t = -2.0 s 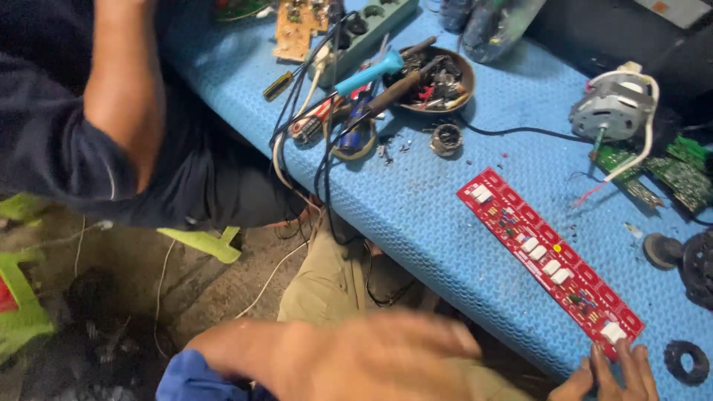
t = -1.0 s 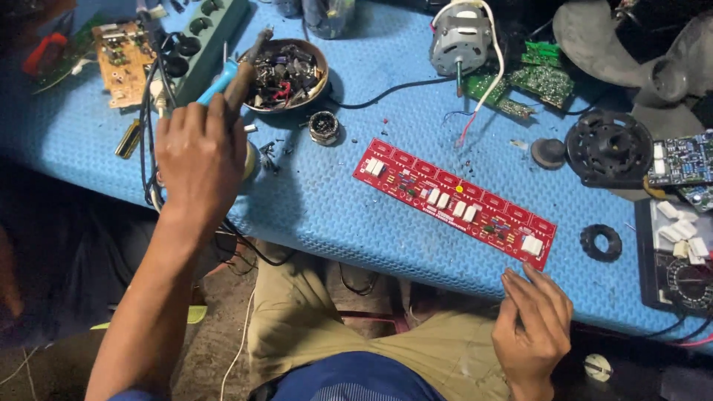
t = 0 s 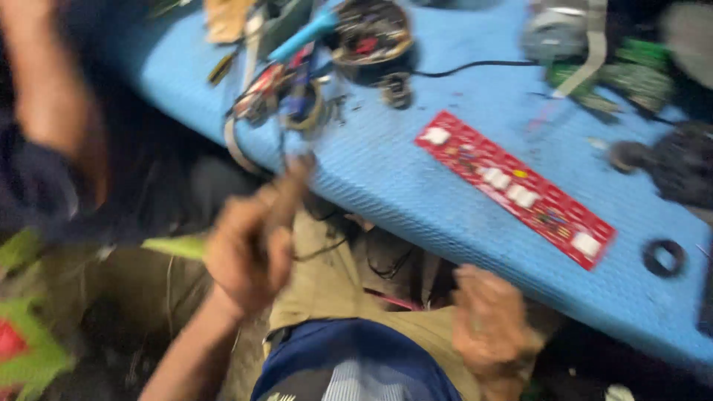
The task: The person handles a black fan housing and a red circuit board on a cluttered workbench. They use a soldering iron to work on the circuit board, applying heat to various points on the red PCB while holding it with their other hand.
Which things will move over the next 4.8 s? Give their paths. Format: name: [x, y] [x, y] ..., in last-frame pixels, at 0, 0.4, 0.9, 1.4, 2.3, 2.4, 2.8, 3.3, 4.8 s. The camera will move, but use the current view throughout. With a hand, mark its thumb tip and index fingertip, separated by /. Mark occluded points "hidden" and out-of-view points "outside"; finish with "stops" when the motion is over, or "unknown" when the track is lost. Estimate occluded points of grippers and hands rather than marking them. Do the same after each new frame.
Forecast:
long red circuit board: [515, 189] [515, 189] [515, 189] [515, 187] [516, 188] [533, 193] [574, 203] [490, 185] [484, 171]
wooden-handled soldering iron: [296, 176] [604, 375] [677, 377] outside outside outside outside [622, 297] [603, 303]
left hand: [284, 236]/[268, 198] [494, 378]/[501, 341] [542, 396]/[544, 356] [560, 251]/[602, 210] [584, 225]/[612, 223] [603, 232]/[621, 235] [594, 246]/[584, 258] [453, 264]/[473, 260] [451, 264]/[480, 255]
right hand: [469, 289]/[469, 280] [479, 372]/[510, 333] [541, 354]/[568, 362] outside [618, 297]/[676, 302] [616, 293]/[678, 296] [598, 295]/[659, 322] [514, 281]/[532, 307] [553, 352]/[556, 331]

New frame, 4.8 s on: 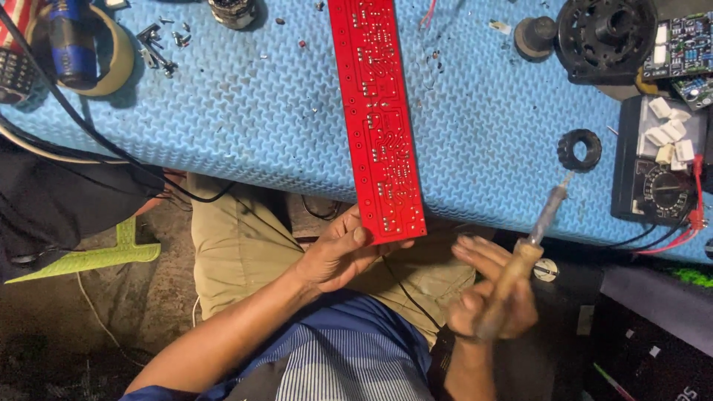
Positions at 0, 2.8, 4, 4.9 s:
long red circuit board: [377, 102] [408, 116] stops
wooden-handled soldering iron: [525, 254] [498, 265] [468, 287] [482, 293]
left hand: [362, 233]/[395, 206] [409, 249]/[417, 239] [388, 233]/[412, 200] [391, 236]/[410, 202]
right hand: [483, 291]/[483, 266] [454, 315]/[463, 290] [470, 316]/[481, 297] [488, 324]/[501, 306]

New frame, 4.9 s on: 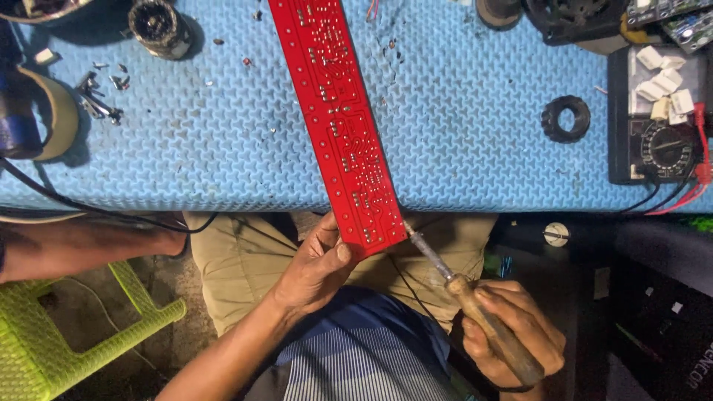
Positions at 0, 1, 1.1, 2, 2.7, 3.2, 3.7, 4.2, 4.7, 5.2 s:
long red circuit board: [336, 114] [389, 100] [390, 97] [335, 112] [334, 114] [333, 111] stops
wooden-handled soldering iron: [461, 290] [502, 219] [505, 215] [482, 263] [460, 285] [458, 281] [453, 282] [452, 283] [470, 290] [466, 294]
left hand: [347, 252]/[369, 206] [371, 245]/[388, 236] [376, 245]/[391, 233] [350, 240]/[394, 216] [347, 236]/[390, 213] [351, 239]/[394, 212] [349, 237]/[389, 210] [351, 237]/[389, 207] [343, 237]/[390, 212] [352, 234]/[379, 221]
right hand: [469, 323]/[482, 300] [459, 242]/[504, 244] [463, 239]/[508, 240] [466, 317]/[495, 287] [466, 319]/[477, 289] [468, 317]/[479, 288] [456, 317]/[469, 286] [458, 321]/[468, 291] [475, 331]/[488, 302] [471, 338]/[486, 306]

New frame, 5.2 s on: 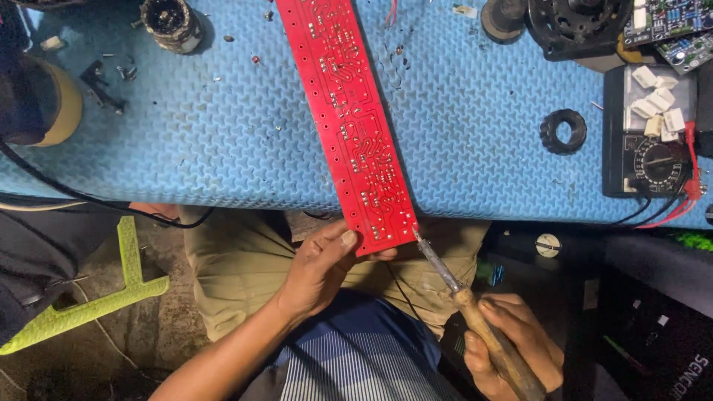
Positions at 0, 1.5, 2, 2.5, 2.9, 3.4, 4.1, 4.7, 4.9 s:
long red circuit board: [346, 111] [350, 123] [353, 122] [348, 124] [344, 123] [347, 126] stops
wooden-handled soldering iron: [466, 301] hidden hidden [461, 265] stops
left hand: [355, 237]/[382, 226] [351, 233]/[363, 226] [351, 234]/[365, 224] stops

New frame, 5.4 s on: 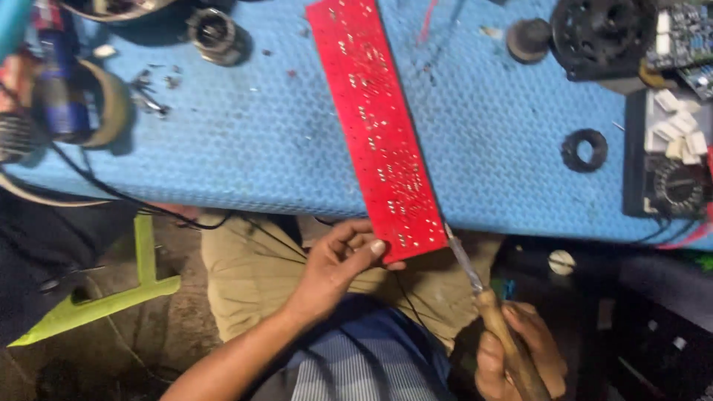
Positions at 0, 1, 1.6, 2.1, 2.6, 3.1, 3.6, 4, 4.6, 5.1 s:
wooden-handled soldering iron: [487, 303] [453, 308] [441, 303] [444, 306] [444, 304] [443, 305] [451, 310] [446, 307] [454, 311] [460, 311]
left hand: [383, 247]/[389, 231] [384, 233]/[383, 236] [386, 231]/[374, 243] [385, 230]/[372, 243] [381, 230]/[371, 244] [385, 232]/[376, 243] [384, 232]/[385, 233] [381, 235]/[389, 226] [371, 216]/[389, 160] [377, 254]/[432, 151]
right hand: [489, 335]/[508, 312] [457, 344]/[471, 320] [438, 335]/[452, 315] [443, 339]/[459, 319] [444, 335]/[458, 317] [441, 335]/[457, 323] [449, 347]/[466, 325] [442, 341]/[459, 320] [449, 347]/[466, 325] [459, 349]/[476, 327]

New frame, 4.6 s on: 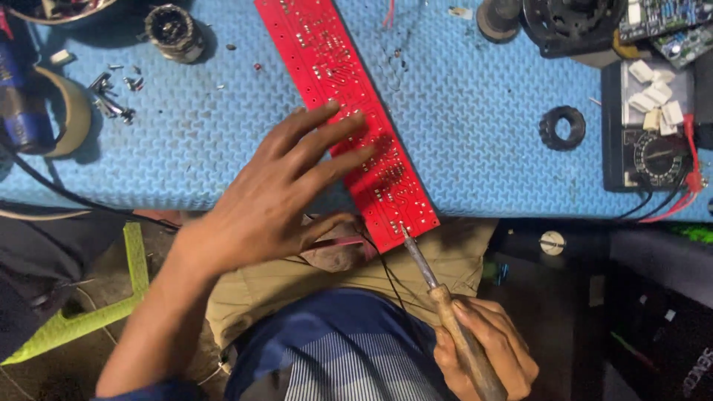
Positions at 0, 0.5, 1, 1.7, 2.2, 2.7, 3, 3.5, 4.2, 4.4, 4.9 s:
long red circuit board: [342, 108] [344, 115] [339, 111] [328, 111] [321, 112] stops
wooden-handled soldering iron: [441, 297] [448, 298] [439, 294] [445, 286] [450, 282] [447, 285] [456, 281] [448, 282] [469, 275] [459, 285] [440, 284]
left hand: [352, 207]/[364, 149] [363, 246]/[409, 138] [365, 242]/[414, 157] [366, 220]/[409, 148] [368, 216]/[408, 145] [363, 212]/[408, 149] stops
right hand: [438, 334]/[454, 311] [449, 335]/[465, 312] [441, 327]/[455, 307] [447, 320]/[464, 299] [452, 315]/[469, 296] [446, 317]/[463, 300] [460, 313]/[477, 291] [444, 319]/[464, 296] [482, 301]/[490, 277] [462, 322]/[479, 296] [437, 316]/[455, 295]

